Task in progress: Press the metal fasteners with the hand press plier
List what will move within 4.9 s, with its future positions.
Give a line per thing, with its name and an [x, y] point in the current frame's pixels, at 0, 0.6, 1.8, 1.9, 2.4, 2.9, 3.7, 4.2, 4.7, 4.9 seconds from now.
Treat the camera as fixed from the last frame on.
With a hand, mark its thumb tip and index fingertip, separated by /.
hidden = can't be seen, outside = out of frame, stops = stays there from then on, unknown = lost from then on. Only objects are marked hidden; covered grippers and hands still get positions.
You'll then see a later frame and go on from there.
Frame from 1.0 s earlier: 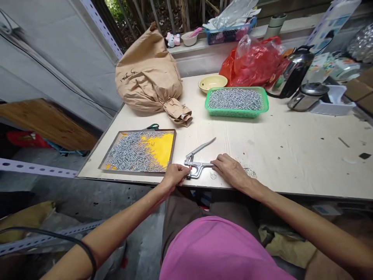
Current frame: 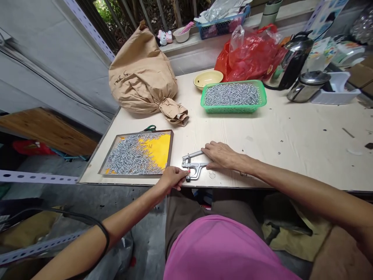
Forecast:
silver hand press plier: [195, 164] [202, 159] [198, 158] [194, 159] [198, 168] stops
left hand: [191, 171]/[187, 178] [204, 164]/[203, 155] [206, 200]/[211, 196] [177, 184]/[182, 180] [149, 155]/[151, 159] [184, 169]/[183, 172] [191, 175]/[183, 178] [193, 178]/[182, 182] [192, 176]/[184, 182] [199, 174]/[196, 164]
right hand: [208, 167]/[205, 154] [205, 165]/[206, 155] [185, 174]/[188, 176] [183, 172]/[185, 174] [205, 108]/[205, 102] [208, 167]/[208, 170] [209, 168]/[207, 170] [206, 172]/[203, 162] [208, 172]/[207, 155] [209, 171]/[209, 158]

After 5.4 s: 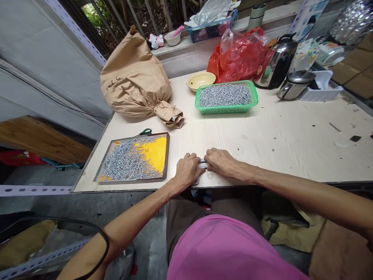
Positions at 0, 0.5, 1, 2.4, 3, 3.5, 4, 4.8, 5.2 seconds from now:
silver hand press plier: [201, 165] [193, 165] [196, 163] [192, 170] [193, 169] [193, 171] [193, 169] [201, 163] [191, 167]
left hand: [204, 169]/[200, 164] [210, 175]/[212, 166] [217, 192]/[219, 187] [179, 170]/[180, 174] [187, 174]/[182, 183] [187, 177]/[183, 184] [189, 175]/[186, 175] [204, 166]/[201, 165] [209, 177]/[214, 168]
right hand: [209, 167]/[209, 164] [207, 153]/[209, 153] [187, 179]/[190, 179] [205, 175]/[205, 172] [208, 171]/[208, 172] [207, 178]/[200, 153] [204, 172]/[204, 159] [208, 164]/[209, 164] [208, 149]/[210, 150]

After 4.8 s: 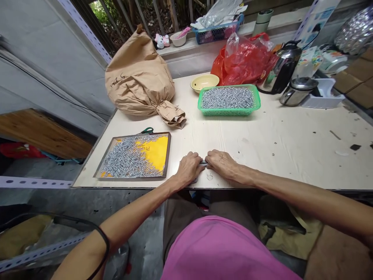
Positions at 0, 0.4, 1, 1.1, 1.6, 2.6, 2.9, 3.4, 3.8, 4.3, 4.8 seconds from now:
silver hand press plier: [202, 164] [192, 168] [193, 164] [192, 163] [200, 160] [202, 158] [204, 166] [205, 162] [203, 161] [200, 165] [199, 165]
left hand: [204, 167]/[201, 166] [209, 178]/[214, 170] [189, 197]/[194, 192] [167, 180]/[171, 176] [161, 171]/[161, 174] [151, 162]/[153, 162] [168, 165]/[169, 163] [199, 166]/[197, 171] [198, 167]/[193, 173] [197, 173]/[190, 176] [194, 172]/[188, 180]
right hand: [209, 165]/[209, 165] [209, 151]/[211, 151] [185, 181]/[188, 180] [185, 178]/[187, 179] [195, 172]/[198, 173] [187, 165]/[189, 168] [199, 107]/[196, 105] [220, 163]/[220, 162] [217, 164]/[219, 166] [212, 171]/[207, 148] [210, 168]/[210, 154]

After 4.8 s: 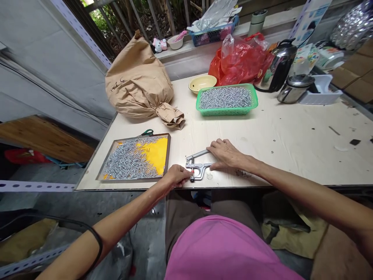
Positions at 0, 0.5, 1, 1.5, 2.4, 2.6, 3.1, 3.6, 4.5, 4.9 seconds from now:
silver hand press plier: [199, 165] [207, 162] [207, 159] [195, 165] [193, 170] [193, 170] [194, 169] stops
left hand: [194, 172]/[188, 180] [208, 170]/[208, 155] [207, 161]/[205, 159] [216, 174]/[220, 166] [140, 159]/[142, 161] [141, 158]/[144, 159] [146, 159]/[148, 159] [188, 169]/[186, 174] [192, 174]/[187, 179] [194, 174]/[187, 180]
right hand: [210, 168]/[210, 154] [213, 171]/[211, 157] [209, 160]/[211, 157] [206, 145]/[206, 146] [203, 102]/[201, 98] [205, 109]/[202, 104] [206, 169]/[205, 170] [207, 168]/[208, 170] [208, 175]/[204, 152] [208, 173]/[204, 150]

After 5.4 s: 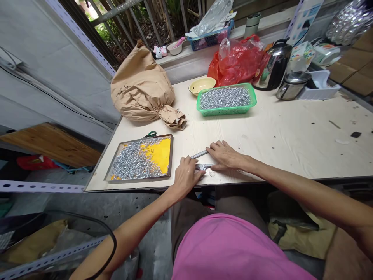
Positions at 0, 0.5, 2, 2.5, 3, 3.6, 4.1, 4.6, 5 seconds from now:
silver hand press plier: [200, 165] [208, 160] [196, 162] [198, 170] [198, 170] [198, 167] stops
left hand: [203, 171]/[199, 164] [209, 166]/[207, 158] [224, 185]/[221, 173] [150, 159]/[151, 161] [145, 159]/[149, 160] [192, 170]/[191, 173] [194, 172]/[190, 178] [195, 173]/[190, 179] [192, 172]/[190, 177]
right hand: [212, 167]/[208, 153] [215, 165]/[213, 157] [189, 178]/[190, 180] [205, 102]/[205, 101] [209, 159]/[207, 160] [210, 166]/[212, 169] [211, 166]/[212, 167] [212, 171]/[204, 145] [212, 168]/[212, 157]

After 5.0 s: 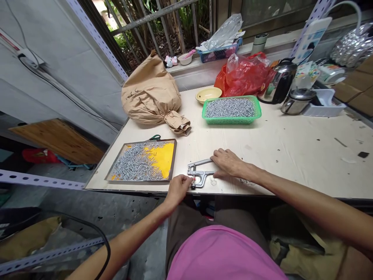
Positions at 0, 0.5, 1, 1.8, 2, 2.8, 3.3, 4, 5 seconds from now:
silver hand press plier: [200, 173] [209, 168] [208, 163] [199, 165] [196, 168] [196, 171] [198, 170] [199, 171] [203, 169]
left hand: [194, 178]/[192, 183] [210, 174]/[209, 166] [209, 168]/[209, 161] [223, 188]/[222, 178] [222, 189]/[223, 178] [150, 160]/[151, 164] [193, 173]/[189, 179] [196, 181]/[187, 183] [204, 178]/[203, 168]
right hand: [214, 175]/[215, 164] [214, 174]/[214, 167] [212, 167]/[211, 159] [189, 178]/[191, 180] [178, 172]/[178, 174] [209, 166]/[206, 167] [214, 172]/[214, 175] [213, 173]/[214, 174] [210, 176]/[209, 163]

